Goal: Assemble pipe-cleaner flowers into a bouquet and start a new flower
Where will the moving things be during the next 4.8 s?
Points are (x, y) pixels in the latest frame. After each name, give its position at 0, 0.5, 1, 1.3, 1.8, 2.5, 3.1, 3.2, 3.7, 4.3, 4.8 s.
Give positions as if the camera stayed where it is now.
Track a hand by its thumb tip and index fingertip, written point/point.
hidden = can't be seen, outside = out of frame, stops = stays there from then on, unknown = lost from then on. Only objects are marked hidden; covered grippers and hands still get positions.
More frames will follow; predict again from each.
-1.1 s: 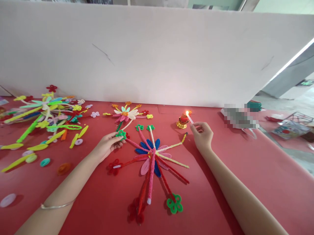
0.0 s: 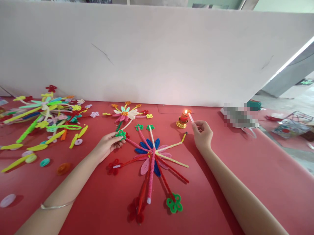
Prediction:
translucent hot glue stick: (191, 119) (190, 118) (190, 117) (193, 118) (177, 136) (164, 160) (160, 161) (160, 161) (160, 161) (161, 163) (161, 164)
small green pipe-cleaner flower: (121, 134) (121, 135) (121, 134) (121, 135) (129, 140) (154, 161) (154, 162) (154, 162) (154, 164) stops
left hand: (123, 138)/(124, 136) (124, 138)/(124, 136) (123, 138)/(124, 137) (124, 138)/(124, 137) (131, 144)/(130, 145) (155, 165)/(153, 173) (154, 165)/(153, 171) (155, 166)/(153, 172) (155, 167)/(149, 175) (154, 168)/(148, 176) (154, 168)/(147, 177)
right hand: (194, 123)/(194, 125) (194, 124)/(192, 125) (194, 124)/(193, 124) (197, 123)/(195, 121) (187, 132)/(184, 144) (166, 160)/(163, 159) (164, 159)/(161, 161) (164, 159)/(161, 161) (163, 161)/(162, 162) (164, 163)/(162, 164) (165, 167)/(162, 168)

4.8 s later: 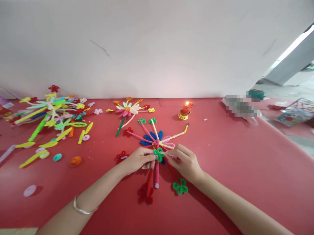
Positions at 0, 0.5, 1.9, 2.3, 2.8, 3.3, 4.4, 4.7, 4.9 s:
translucent hot glue stick: (165, 153) (168, 155) (168, 157) (178, 146) (174, 153) (153, 167) (154, 157) stops
small green pipe-cleaner flower: (159, 155) (160, 156) (150, 159) (144, 161) (138, 142) (138, 146) (135, 170) stops
pink and blue pipe-cleaner bouquet: (157, 143) (157, 143) (150, 144) (150, 144) (156, 141) (155, 140) (159, 139) stops
left hand: (159, 157)/(153, 165) (159, 157)/(154, 166) (149, 160)/(147, 165) (144, 164)/(143, 166) (138, 144)/(138, 147) (135, 148)/(133, 153) (130, 169)/(125, 174) stops
right hand: (169, 155)/(166, 156) (172, 158)/(172, 165) (159, 171)/(164, 169) (176, 148)/(177, 149) (173, 156)/(179, 159) (150, 163)/(148, 167) (147, 160)/(150, 161) stops

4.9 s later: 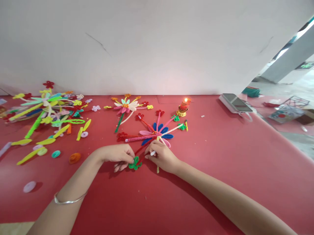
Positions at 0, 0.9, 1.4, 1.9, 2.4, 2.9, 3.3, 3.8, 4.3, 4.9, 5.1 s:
small green pipe-cleaner flower: (135, 164) (140, 164) (140, 164) (139, 164) (140, 164) (141, 165) stops
pink and blue pipe-cleaner bouquet: (158, 135) (163, 136) stops
left hand: (131, 164)/(127, 167) (138, 166)/(131, 169) (138, 165)/(132, 170) (138, 164)/(134, 172) (137, 165)/(133, 170) (139, 166)/(132, 168) (143, 167)/(134, 170) (143, 167)/(133, 170) (142, 167)/(134, 170) (140, 168)/(134, 170) (139, 168)/(134, 170)
right hand: (147, 155)/(148, 156) (150, 154)/(150, 156) (145, 162)/(148, 157) stops

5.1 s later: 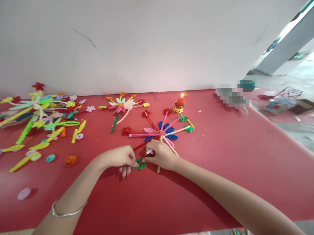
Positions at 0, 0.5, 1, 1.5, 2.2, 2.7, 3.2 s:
translucent hot glue stick: (149, 152) (150, 152) (149, 153) (170, 131) (172, 135) stops
small green pipe-cleaner flower: (140, 164) (141, 163) (141, 163) (123, 154) stops
pink and blue pipe-cleaner bouquet: (161, 134) (161, 134) (161, 134) (161, 133) (158, 134) (153, 132) (152, 132)
left hand: (137, 168)/(132, 170) (137, 168)/(132, 170) (139, 169)/(132, 171) (140, 156)/(131, 162) (136, 141)/(137, 142) (130, 136)/(131, 138) (126, 134)/(127, 136)
right hand: (143, 161)/(150, 156) (144, 160)/(150, 156) (144, 160)/(149, 156) (167, 132)/(170, 135) (174, 137)/(175, 140) stops

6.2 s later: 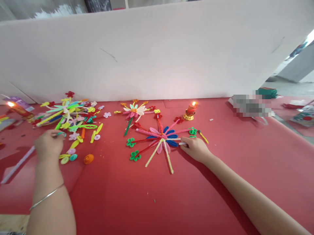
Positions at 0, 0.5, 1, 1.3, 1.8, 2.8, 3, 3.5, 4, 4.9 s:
translucent hot glue stick: (183, 144) (195, 127) (212, 121) (211, 120) (215, 118) (213, 105) (205, 109) (199, 108) stops
mint pipe-cleaner rosette: hidden (112, 124) (141, 138) (139, 142) (126, 134) (140, 134) stops
right hand: (184, 145)/(184, 148) (195, 129)/(190, 126) (209, 125)/(204, 121) (205, 123)/(210, 123) (209, 121)/(213, 123) (212, 110)/(211, 110) (207, 112)/(206, 109) (203, 113)/(203, 111) stops

